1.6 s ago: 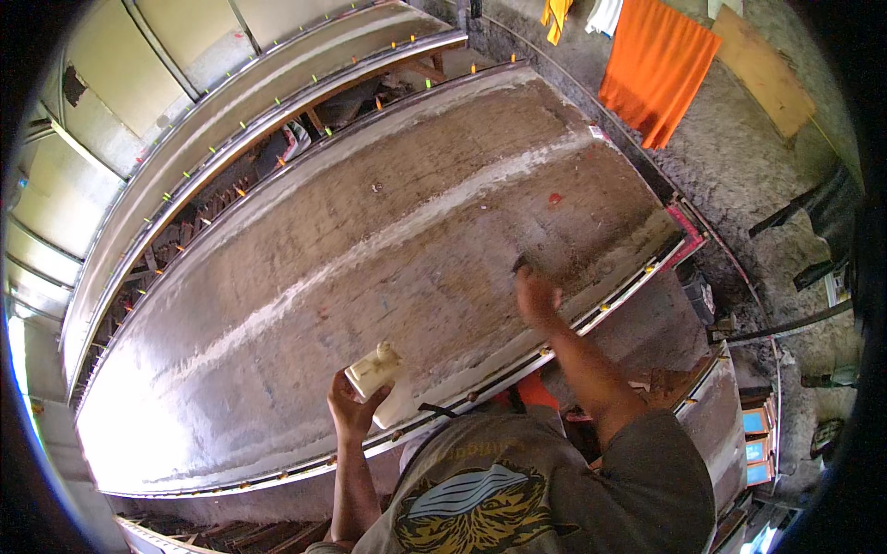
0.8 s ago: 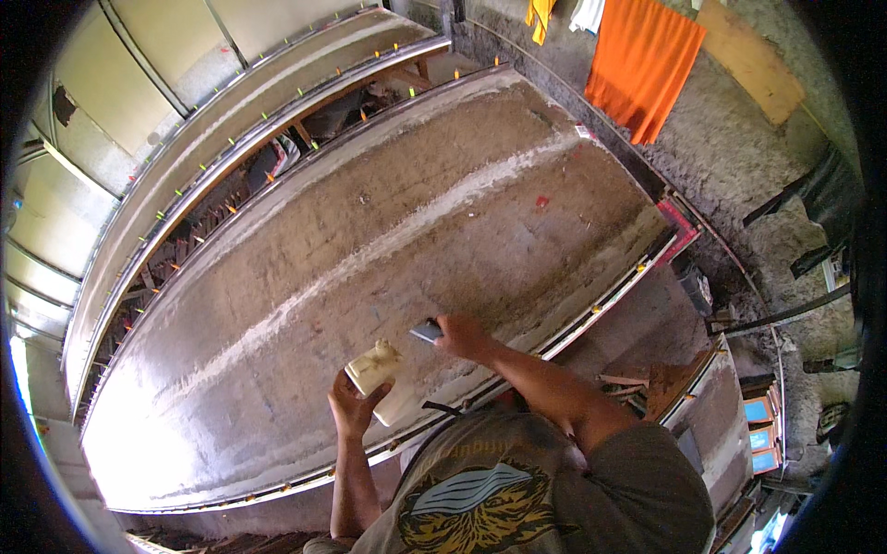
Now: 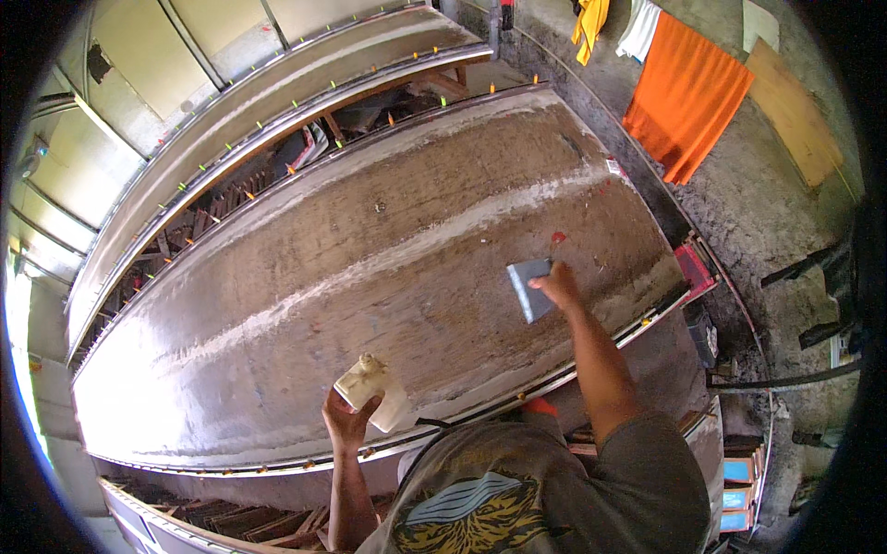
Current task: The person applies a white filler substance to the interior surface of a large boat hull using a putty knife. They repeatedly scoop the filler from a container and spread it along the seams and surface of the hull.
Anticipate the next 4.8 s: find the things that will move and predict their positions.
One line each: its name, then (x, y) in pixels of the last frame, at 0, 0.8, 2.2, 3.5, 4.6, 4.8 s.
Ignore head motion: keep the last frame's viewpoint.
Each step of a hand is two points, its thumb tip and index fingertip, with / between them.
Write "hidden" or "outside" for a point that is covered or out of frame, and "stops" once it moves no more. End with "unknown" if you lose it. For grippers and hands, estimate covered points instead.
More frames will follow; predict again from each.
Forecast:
white plastic jug: (370, 388) (425, 385) (464, 399) (433, 366) (465, 339) (466, 344)
gray flat scraper: (531, 288) (509, 239) (499, 261) (570, 296) (509, 281) (598, 262)
left hand: (383, 394)/(361, 376) (444, 395)/(419, 380) (470, 411)/(448, 387) (448, 382)/(425, 359) (487, 352)/(457, 332) (482, 362)/(455, 343)
right hand: (530, 283)/(544, 273) (515, 251)/(519, 241) (498, 252)/(505, 248) (571, 289)/(585, 285) (510, 274)/(519, 269) (590, 252)/(597, 248)

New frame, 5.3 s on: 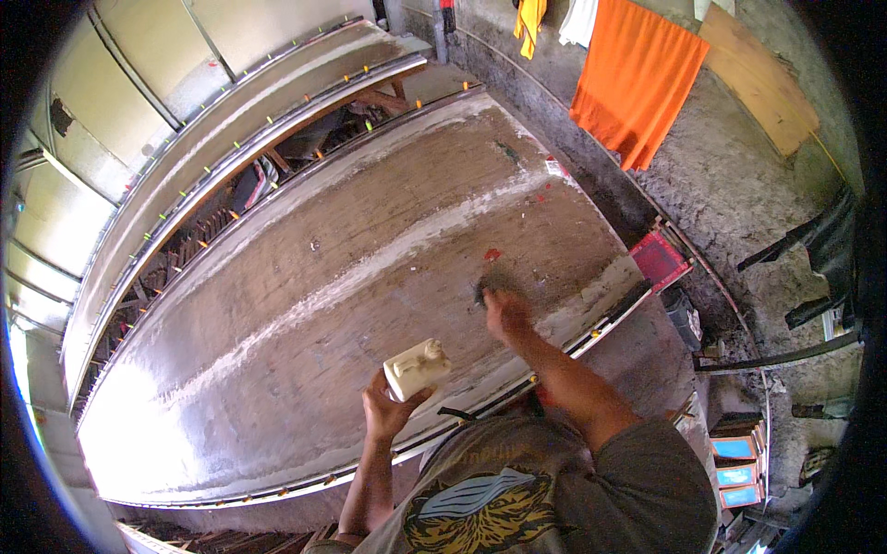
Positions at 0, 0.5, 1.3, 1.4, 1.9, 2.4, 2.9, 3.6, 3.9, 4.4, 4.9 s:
white plastic jug: (417, 370) (511, 316) (554, 269) (552, 269) (554, 263) (550, 263) (541, 252) (499, 237) (492, 282) (455, 345) (456, 355)
gray flat scraper: (482, 292) (591, 252) (609, 255) (607, 255) (606, 254) (605, 254) (603, 255) (598, 254) (553, 215) (487, 212) (447, 262)
left hand: (430, 388)/(405, 366) (522, 337)/(489, 311) (565, 283)/(545, 264) (563, 284)/(543, 265) (563, 279)/(545, 255) (552, 278)/(543, 254) (543, 269)/(533, 247) (508, 247)/(483, 227) (506, 293)/(470, 284) (479, 348)/(443, 339) (480, 358)/(444, 352)
right hand: (490, 305)/(491, 294) (588, 251)/(600, 248) (610, 250)/(617, 249) (608, 250)/(616, 247) (608, 249)/(615, 246) (607, 250)/(613, 246) (605, 250)/(611, 247) (600, 250)/(607, 245) (559, 223)/(560, 217) (492, 225)/(493, 223) (436, 273)/(439, 263)

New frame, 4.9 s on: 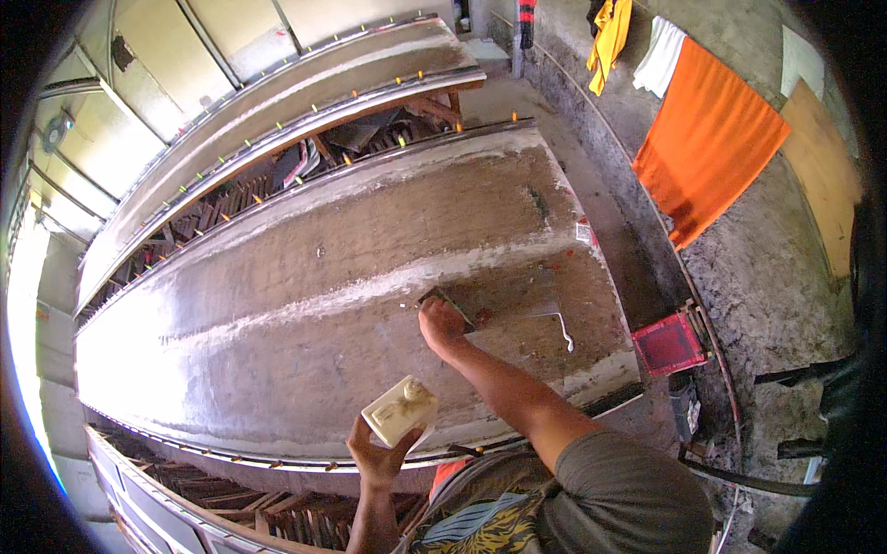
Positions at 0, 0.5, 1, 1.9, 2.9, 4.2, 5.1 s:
white plastic jug: (401, 413) (386, 410) (380, 414) (370, 410) (468, 422) (502, 407) (494, 401)
gray flat scraper: (445, 303) (526, 288) (486, 305) (460, 316) (547, 290) (565, 254) (592, 322)
left hand: (421, 424)/(391, 405) (403, 425)/(375, 405) (391, 433)/(364, 411) (378, 426)/(353, 407) (487, 434)/(452, 418) (520, 422)/(484, 402) (509, 417)/(477, 400)
right hand: (430, 311)/(436, 302) (530, 274)/(547, 262) (466, 311)/(474, 300) (461, 312)/(480, 291) (554, 275)/(566, 251) (580, 265)/(576, 246) (598, 337)/(594, 322)

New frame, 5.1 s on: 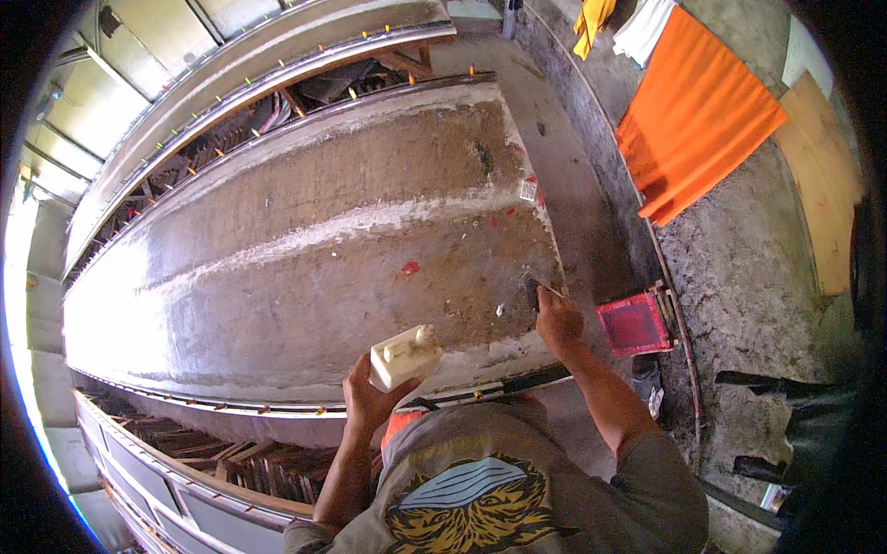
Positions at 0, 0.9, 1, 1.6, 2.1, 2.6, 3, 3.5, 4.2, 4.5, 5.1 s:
white plastic jug: (405, 359) (349, 357) (359, 358) (372, 372) (393, 372) (426, 362) (431, 363) (435, 359) (405, 365) (410, 371) (427, 351)
gray flat scraper: (535, 291) (478, 308) (464, 300) (485, 305) (496, 296) (549, 300) (538, 300) (541, 291) (551, 238) (491, 273) (531, 217)
left hand: (417, 378)/(389, 356) (356, 380)/(335, 351) (364, 381)/(343, 351) (384, 394)/(357, 366) (410, 390)/(381, 366) (438, 381)/(411, 354) (443, 383)/(417, 356) (445, 378)/(422, 349) (420, 384)/(395, 355) (426, 388)/(400, 362) (442, 371)/(417, 344)
right hand: (540, 308)/(537, 291) (477, 299)/(494, 292) (467, 291)/(484, 285) (484, 322)/(474, 310) (515, 318)/(495, 311) (564, 321)/(543, 313) (558, 306)/(547, 287) (539, 313)/(543, 297) (545, 239)/(558, 228) (505, 279)/(505, 268) (540, 230)/(544, 216)

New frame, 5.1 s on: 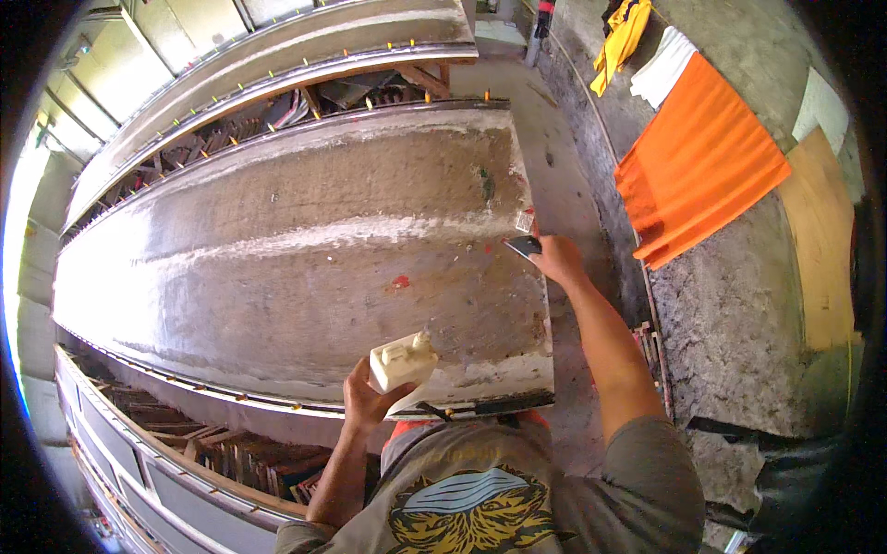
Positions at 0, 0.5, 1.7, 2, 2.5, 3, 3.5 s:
white plastic jug: (403, 364) (431, 395) (520, 400) (527, 403) (543, 409) (570, 372) (575, 340)
gray flat scraper: (524, 248) (494, 304) (358, 350) (447, 332) (443, 336) (368, 342) (360, 352)
left hand: (415, 385)/(395, 355) (452, 398)/(417, 390) (535, 387)/(511, 409) (542, 389)/(521, 412) (558, 396)/(539, 416) (579, 354)/(568, 382) (582, 319)/(576, 352)
right hand: (531, 261)/(537, 249) (516, 314)/(504, 300) (363, 334)/(357, 338) (462, 331)/(447, 337) (449, 331)/(431, 330) (368, 330)/(364, 335) (365, 340)/(358, 344)

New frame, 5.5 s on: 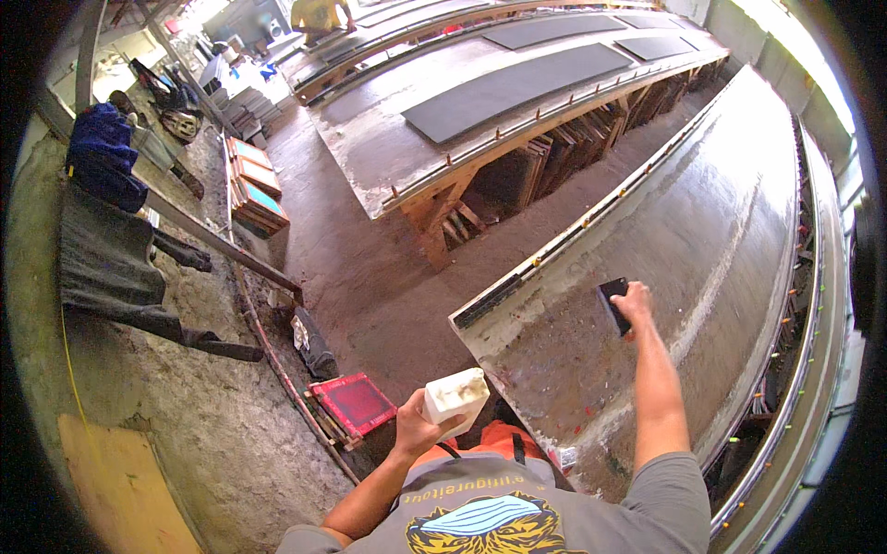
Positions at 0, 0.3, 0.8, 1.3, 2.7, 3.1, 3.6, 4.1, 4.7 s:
white plastic jug: (456, 397) (459, 392) (453, 378) (436, 387) (459, 405) (435, 404) (441, 409) (443, 416) (474, 422)
gray flat scraper: (615, 303) (601, 280) (508, 370) (563, 323) (555, 335) (527, 359) (551, 400) (566, 405) (542, 408)
left hand: (464, 416)/(444, 392) (467, 411)/(447, 387) (459, 399)/(442, 371) (441, 404)/(425, 379) (465, 425)/(448, 398) (440, 421)/(430, 395) (443, 426)/(437, 397) (447, 433)/(441, 404) (479, 439)/(470, 409)
right hand: (612, 298)/(624, 291) (602, 293)/(606, 292) (514, 381)/(519, 371) (559, 322)/(569, 314) (550, 346)/(553, 335) (528, 354)/(545, 359) (561, 395)/(571, 404) (558, 418)/(565, 401) (539, 420)/(552, 409)

